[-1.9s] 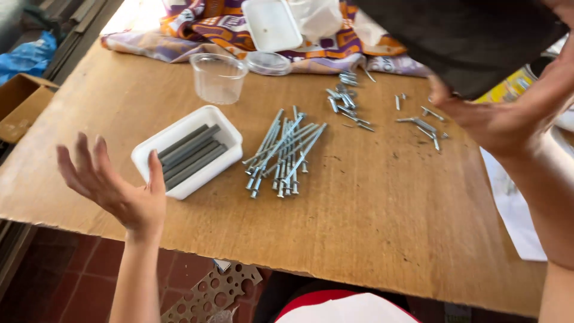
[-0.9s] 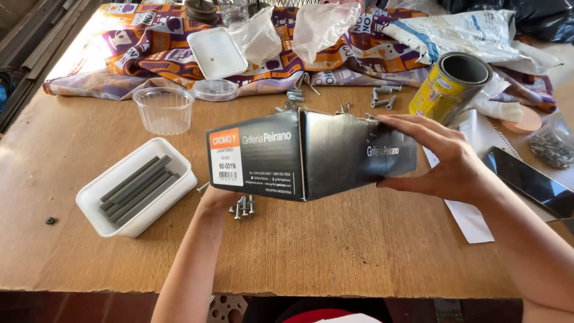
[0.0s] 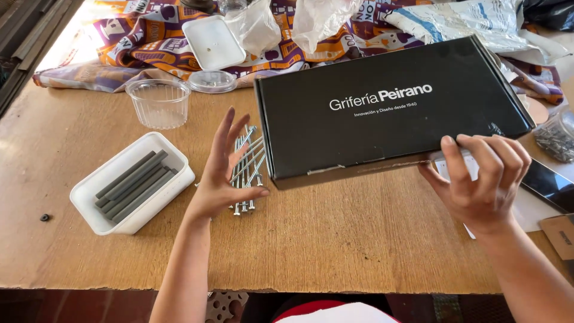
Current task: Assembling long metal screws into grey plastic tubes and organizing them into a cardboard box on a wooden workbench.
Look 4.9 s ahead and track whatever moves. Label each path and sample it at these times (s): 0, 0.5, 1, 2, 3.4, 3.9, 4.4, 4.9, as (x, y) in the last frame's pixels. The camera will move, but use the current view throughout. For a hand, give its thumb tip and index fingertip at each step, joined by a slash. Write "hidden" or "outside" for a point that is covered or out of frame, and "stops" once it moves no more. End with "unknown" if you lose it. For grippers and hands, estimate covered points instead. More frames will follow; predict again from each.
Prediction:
black cardboard box: (387, 112) (392, 129) (372, 131) (370, 118) (352, 118) (363, 128) (349, 141) (339, 141)
left hand: (266, 193)/(231, 113) (296, 187)/(257, 124) (289, 164)/(285, 146) (277, 163)/(274, 142) (287, 187)/(247, 137) (314, 215)/(261, 162) (328, 218)/(277, 176) (329, 220)/(286, 184)
right hand: (415, 162)/(449, 138) (412, 183)/(442, 174) (404, 182)/(414, 161) (365, 169)/(359, 166) (447, 122)/(447, 110) (413, 134)/(459, 95) (345, 200)/(368, 135) (336, 201)/(364, 138)

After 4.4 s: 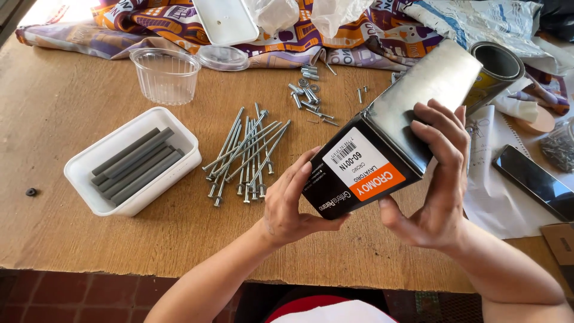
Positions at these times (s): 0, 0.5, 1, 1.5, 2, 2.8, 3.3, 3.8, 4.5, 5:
black cardboard box: (390, 135) (379, 133) (401, 109) (385, 124) (388, 136) (374, 145) (374, 144) (373, 146) (375, 146) (377, 144)
left hand: (350, 214)/(306, 167) (352, 216)/(315, 176) (274, 143)/(274, 128) (300, 155)/(272, 122) (308, 156)/(278, 129) (322, 188)/(302, 132) (323, 177)/(293, 129) (320, 174)/(295, 132) (317, 178)/(301, 127) (322, 177)/(318, 139)
right hand: (384, 198)/(418, 130) (375, 198)/(415, 133) (359, 178)/(387, 158) (345, 178)/(349, 168) (347, 188)/(353, 174) (436, 190)/(448, 154) (442, 178)/(456, 149) (432, 189)/(419, 130) (429, 185)/(421, 152) (442, 177)/(415, 168)

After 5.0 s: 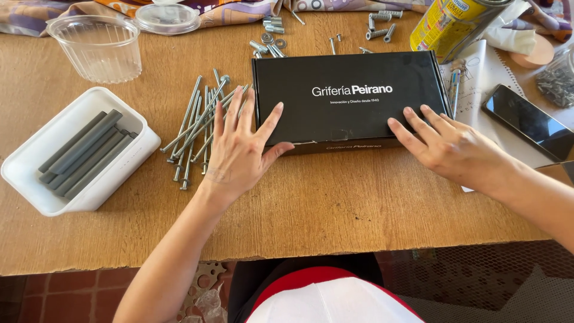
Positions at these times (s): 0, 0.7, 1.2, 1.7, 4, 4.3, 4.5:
black cardboard box: (350, 100) (352, 99) (353, 97) (347, 102) outside (295, 13) (311, 34)
left hand: (291, 146)/(281, 103) (316, 150)/(302, 54) (333, 148)/(322, 126) (330, 171)/(335, 142) (269, 44)/(253, 15) (276, 69)/(267, 43) (286, 81)/(286, 61)
right hand: (426, 130)/(395, 124) (359, 137)/(346, 114) (356, 139)/(343, 125) (351, 140)/(334, 134) unknown

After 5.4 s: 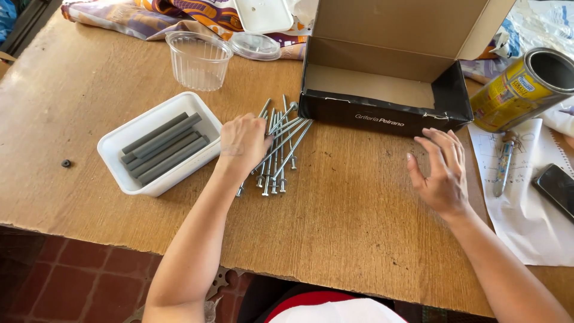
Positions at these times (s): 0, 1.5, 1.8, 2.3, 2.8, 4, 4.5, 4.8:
long metal screw: hidden (356, 157) (354, 157) (359, 151) (376, 155) (348, 165) (347, 161) (347, 159)
grey plastic tube: (167, 135) (167, 135) (167, 135) (201, 111) (320, 137) (379, 172) (374, 165) (372, 164)
left hand: (268, 140)/(261, 134) (295, 126)/(300, 122) (169, 123)/(164, 120) (197, 125)/(198, 110) (292, 131)/(301, 123) (374, 172)/(378, 167) (359, 163)/(365, 159) (357, 162)/(364, 157)
right hand: (409, 154)/(415, 140) (392, 171)/(389, 165) (392, 170)/(387, 165) (403, 170)/(397, 164) (424, 170)/(418, 166) (381, 182)/(387, 159) (391, 173)/(390, 154) (388, 173)/(386, 159)

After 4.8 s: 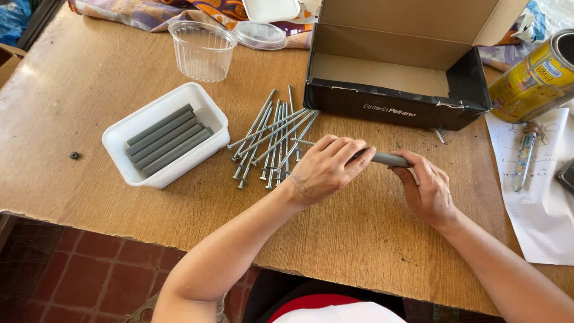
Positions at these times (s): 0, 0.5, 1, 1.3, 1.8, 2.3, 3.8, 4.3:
black cardboard box: (397, 65) (397, 65) (397, 65) (397, 65) (395, 62) (398, 12) (373, 48) (373, 48)
grey plastic tube: (377, 157) (358, 147) hidden hidden hidden hidden hidden hidden
left hand: (361, 155)/(369, 150) (364, 156)/(372, 146) (310, 120)/(314, 105) (256, 118)/(263, 120) (305, 130)/(297, 104) (292, 120)/(288, 103) (293, 128)/(283, 131) (274, 96)/(270, 98)
right hand: (396, 167)/(393, 153) (384, 152)/(381, 141) (439, 100)/(427, 99) (439, 106)/(425, 106) (387, 111)/(388, 92) (387, 61)/(382, 43) (361, 36)/(380, 0) (360, 144)/(363, 127)

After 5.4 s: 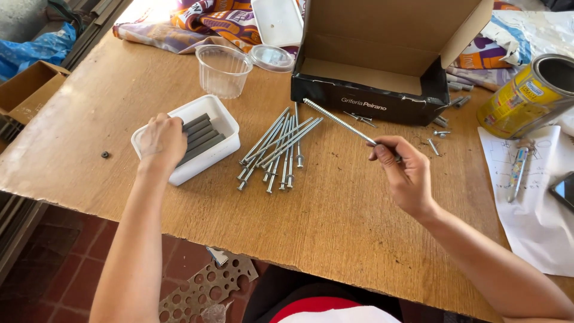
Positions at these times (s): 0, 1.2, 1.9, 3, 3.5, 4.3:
black cardboard box: (372, 65) (372, 65) (374, 61) (369, 78) stops
long metal screw: (352, 130) (363, 120) (402, 144) (376, 151) (374, 153) (368, 151)
left hand: (180, 135)/(180, 128) (194, 141)/(182, 134) (320, 29)/outside outside (345, 4)/outside (341, 82)/(349, 23)
right hand: (377, 145)/(367, 144) (392, 134)/(384, 133) (426, 166)/(420, 161) (407, 170)/(403, 164) (407, 170)/(403, 164) (402, 169)/(398, 162)

